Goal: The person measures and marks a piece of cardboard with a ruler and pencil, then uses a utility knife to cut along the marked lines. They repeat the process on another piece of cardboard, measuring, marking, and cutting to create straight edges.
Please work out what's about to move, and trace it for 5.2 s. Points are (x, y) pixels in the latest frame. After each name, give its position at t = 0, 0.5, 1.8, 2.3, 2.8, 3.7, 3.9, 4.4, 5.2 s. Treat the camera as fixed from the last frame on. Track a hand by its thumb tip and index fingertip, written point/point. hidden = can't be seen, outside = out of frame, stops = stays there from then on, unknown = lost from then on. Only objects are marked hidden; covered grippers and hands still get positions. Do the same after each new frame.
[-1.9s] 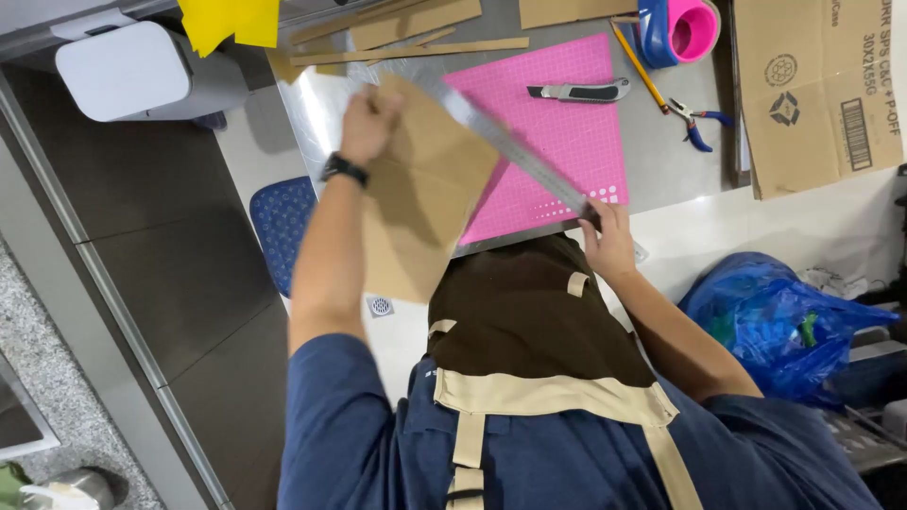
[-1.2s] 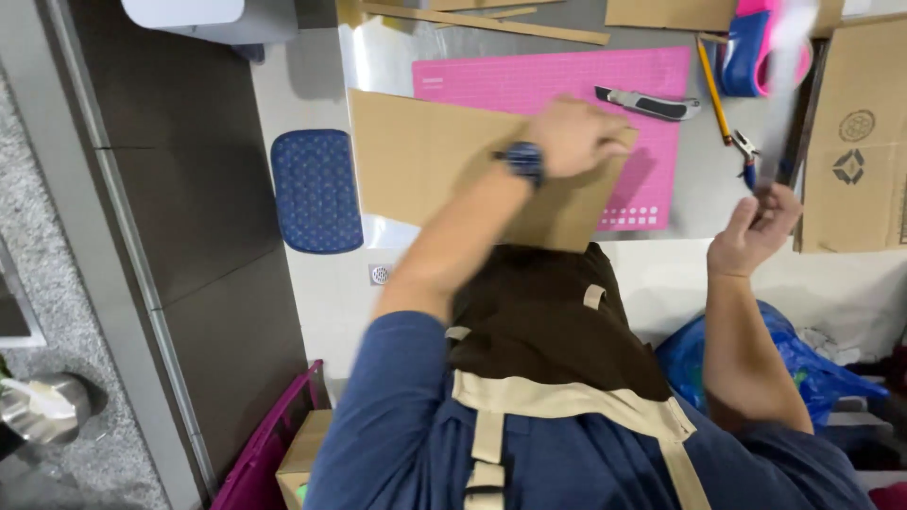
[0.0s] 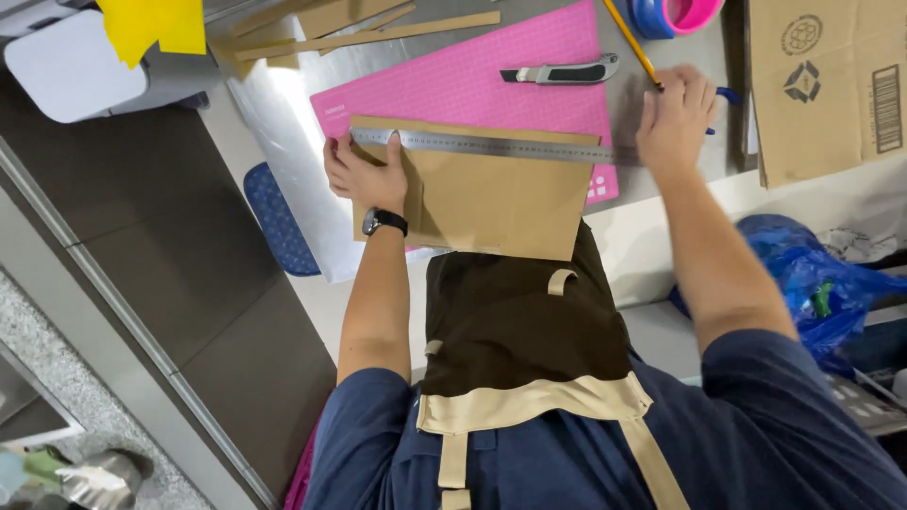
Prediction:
yellow pencil: (632, 40) (629, 13) (574, 171) (558, 183) (507, 145) (497, 144) (496, 144) (498, 145) (517, 144)
right hand: (655, 96)/(659, 80) (634, 56)/(608, 4) (552, 152)/(564, 165) (535, 168)/(534, 156) (458, 129)/(463, 132) (450, 128)/(454, 133) (450, 129)/(453, 133) (451, 129)/(456, 133) (469, 131)/(471, 133)

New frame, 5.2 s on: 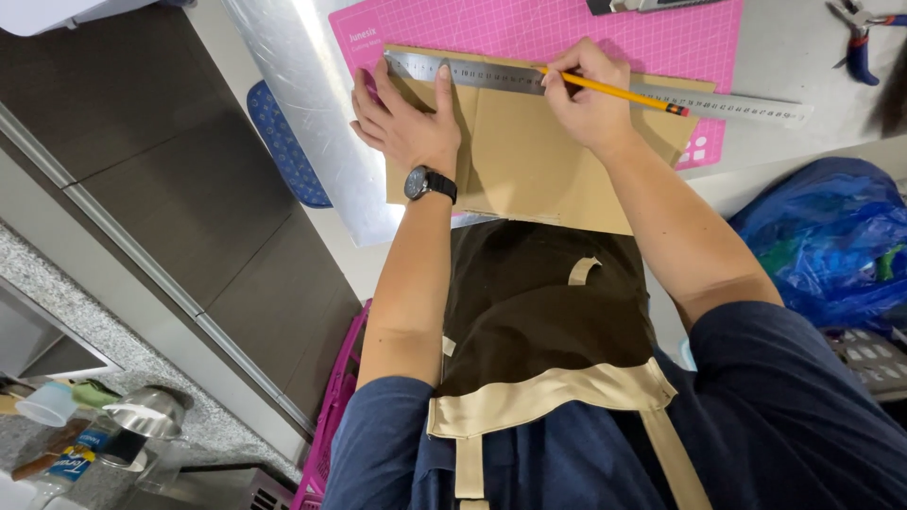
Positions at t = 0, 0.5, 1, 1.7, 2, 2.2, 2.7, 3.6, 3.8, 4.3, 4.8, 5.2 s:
steel ruler: (595, 88) (595, 86) (595, 88) (597, 88) (597, 90) (600, 90) (602, 90) (604, 94) (605, 92) (650, 90) (728, 126) (741, 125)
yellow pencil: (612, 91) (614, 93) (612, 92) (625, 98) (620, 96) (620, 96) (619, 98) (642, 140) (683, 143) (740, 165) (817, 195) (836, 179)
left hand: (442, 70)/(380, 60) (443, 69)/(379, 60) (443, 69)/(380, 60) (445, 70)/(381, 61) (446, 70)/(380, 61) (446, 71)/(381, 60) (446, 72)/(382, 63) (449, 73)/(383, 64) (448, 74)/(382, 63) (433, 78)/(380, 64) (587, 139)/(578, 98) (588, 139)/(581, 96)
right hand: (550, 71)/(554, 74) (548, 73)/(555, 76) (551, 70)/(558, 76) (563, 74)/(570, 80) (557, 72)/(565, 79) (559, 72)/(568, 79) (559, 76)/(568, 81) (622, 91)/(612, 81) (665, 102)/(688, 124) (736, 136)/(751, 144) (797, 168)/(826, 180) (819, 147)/(843, 163)

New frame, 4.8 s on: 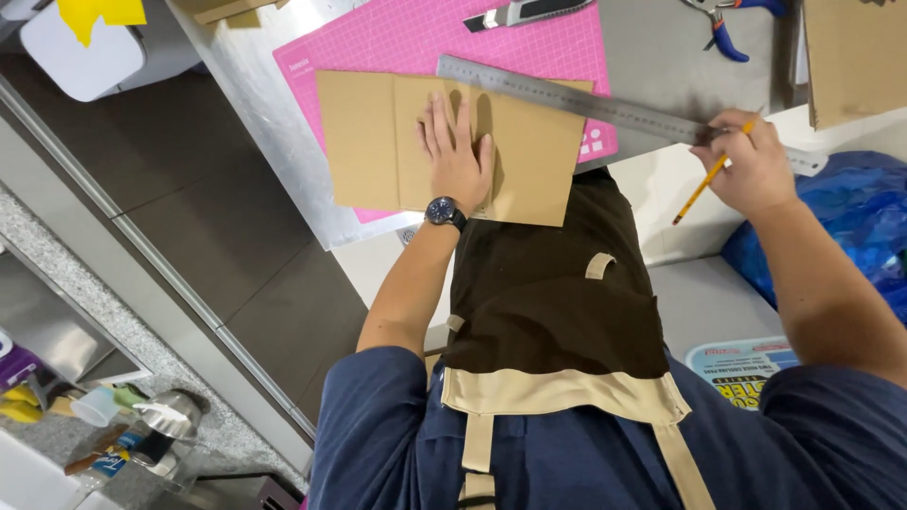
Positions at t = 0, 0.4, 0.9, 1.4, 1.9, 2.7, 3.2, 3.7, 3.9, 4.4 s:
steel ruler: (624, 113) (618, 108) (616, 103) (614, 105) (609, 105) (603, 104) (608, 104) stops
yellow pencil: (716, 167) (724, 149) (714, 143) (641, 168) (592, 125) (567, 137) (605, 105) (610, 110) stops
right hand: (695, 144)/(719, 152) (703, 122)/(725, 134) (704, 110)/(719, 126) (610, 121)/(589, 109) (557, 88)/(548, 83) (545, 107)/(550, 104) (555, 85)/(552, 94) (561, 92)/(559, 93) stops

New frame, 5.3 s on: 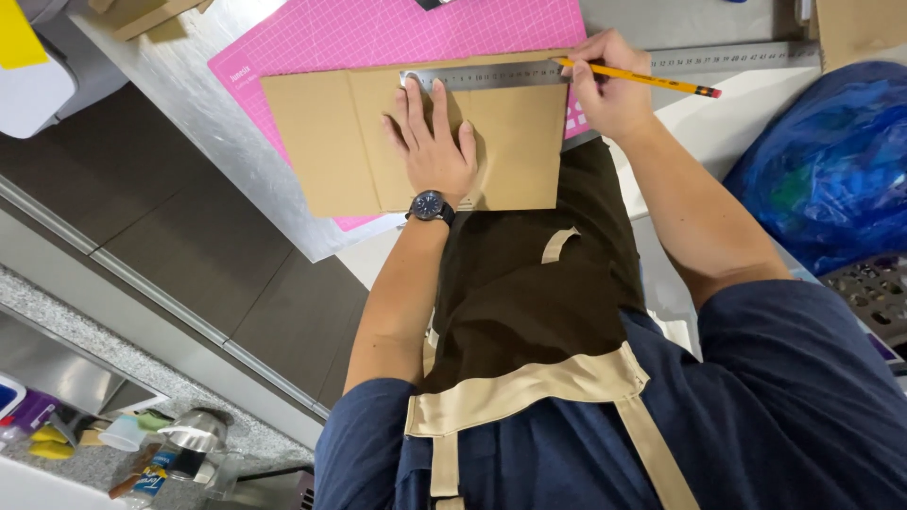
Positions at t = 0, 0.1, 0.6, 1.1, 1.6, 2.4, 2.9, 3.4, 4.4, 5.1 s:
brown cardboard sheet: (422, 139) (422, 139) (422, 139) (422, 139) (422, 139) (427, 149) (364, 142) (365, 150) (369, 162) (369, 162)
steel ruler: (607, 67) (607, 66) (612, 67) (611, 67) (611, 67) (602, 42) (484, 110) (439, 101) (452, 105) (447, 105)
yellow pencil: (638, 78) (643, 78) (640, 79) (636, 85) (656, 69) (664, 112) (557, 131) (497, 128) (497, 149) (503, 146)
left hand: (463, 122)/(438, 84) (464, 122)/(438, 83) (463, 122)/(438, 86) (463, 122)/(438, 86) (465, 121)/(438, 84) (431, 129)/(366, 85) (306, 153)/(281, 168) (329, 73)/(251, 56) (326, 74)/(244, 54) (321, 76)/(245, 55)
right hand: (578, 58)/(577, 62) (581, 56)/(580, 63) (581, 58)/(579, 63) (582, 61)/(580, 67) (594, 47)/(588, 58) (643, 97)/(670, 105) (511, 130)/(535, 136) (458, 111)/(480, 123) (475, 113)/(485, 138) (473, 116)/(487, 139)

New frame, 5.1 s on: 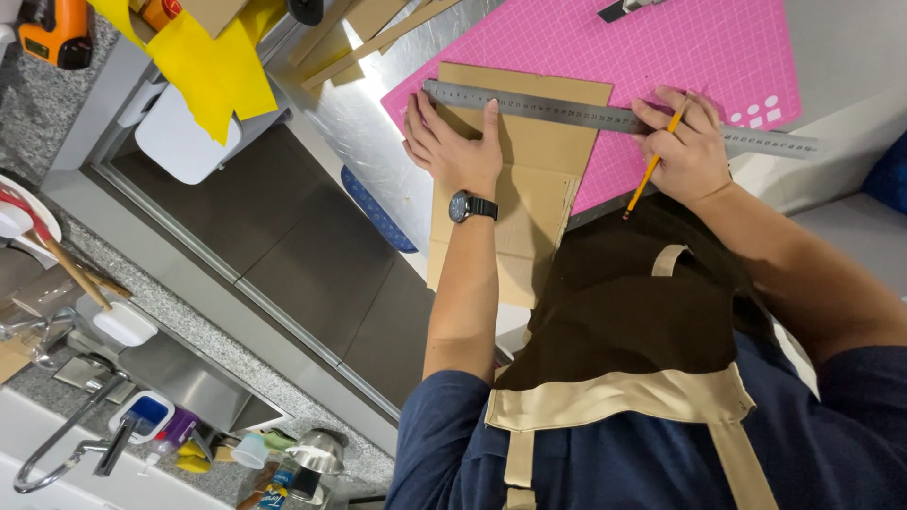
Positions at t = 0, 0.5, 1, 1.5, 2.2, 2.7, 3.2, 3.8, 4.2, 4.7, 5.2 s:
steel ruler: (616, 119) (619, 123) (634, 125) (637, 126) (641, 127) (632, 121) (601, 123) (571, 115) (571, 117) (590, 119) (575, 116)
yellow pencil: (656, 157) (655, 158) (648, 161) (644, 165) (642, 162) (707, 101) outside stops
grey and black utility knife: (635, 3) (635, 3) (635, 3) (635, 3) (635, 3) (635, 3) outside (484, 117) (478, 119) (487, 105) (614, 118)
left hand: (493, 103)/(420, 92) (495, 106)/(420, 94) (497, 105)/(424, 93) (498, 108)/(424, 96) (501, 109)/(423, 97) (548, 110)/(456, 94) (540, 115)/(449, 100) (519, 107)/(448, 94) (502, 121)/(445, 93) (493, 113)/(449, 90) (534, 106)/(464, 103)
right hand: (635, 128)/(652, 150) (631, 130)/(651, 152) (637, 134)/(650, 155) (637, 133)/(648, 154) (640, 133)/(649, 152) (738, 94)/(737, 82) outside (495, 113)/(461, 79) (491, 112)/(458, 84) (504, 107)/(459, 81) (635, 123)/(585, 102)

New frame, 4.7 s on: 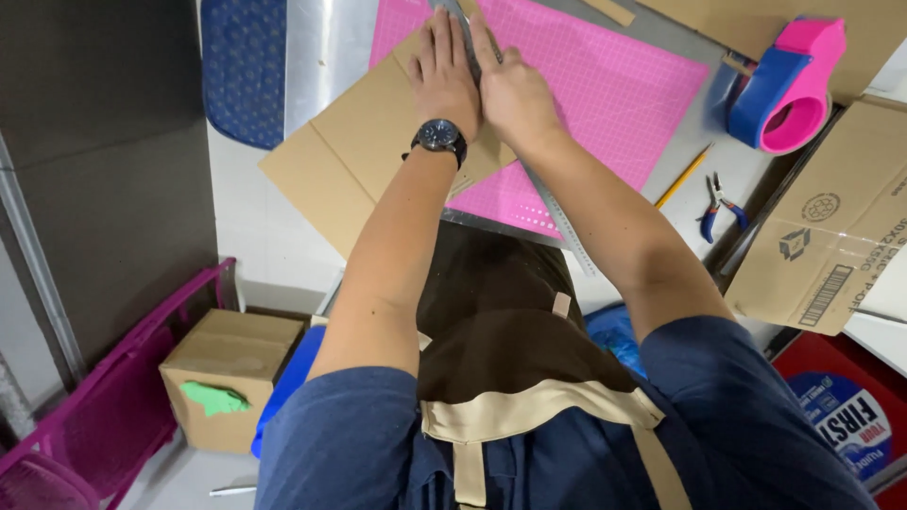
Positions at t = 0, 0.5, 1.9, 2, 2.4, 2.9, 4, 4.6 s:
brown cardboard sheet: (390, 135) (390, 135) (390, 135) (390, 135) (390, 135) (390, 135) (406, 132) (418, 138)
steel ruler: (519, 149) (515, 136) (513, 146) (513, 144) (517, 134) (513, 148) (505, 149) (513, 167)
grey and black utility knife: (486, 57) (547, 158) (488, 53) (499, 68) (612, 156) (643, 143) stops
narrow cardboard strip: hidden hidden hidden hidden (513, 54) (508, 42) outside hidden
left hand: (463, 74)/(451, 17) (498, 100)/(453, 40) (466, 72)/(451, 16) (469, 84)/(450, 13) (498, 100)/(446, 11) (499, 117)/(441, 31) (482, 111)/(421, 23) (472, 111)/(437, 44)
right hand: (487, 75)/(477, 16) (550, 174)/(537, 130) (487, 84)/(474, 21) (487, 97)/(482, 39) (613, 185)/(615, 121) (544, 100)/(558, 65) (535, 212)/(545, 190) (539, 225)/(550, 208)

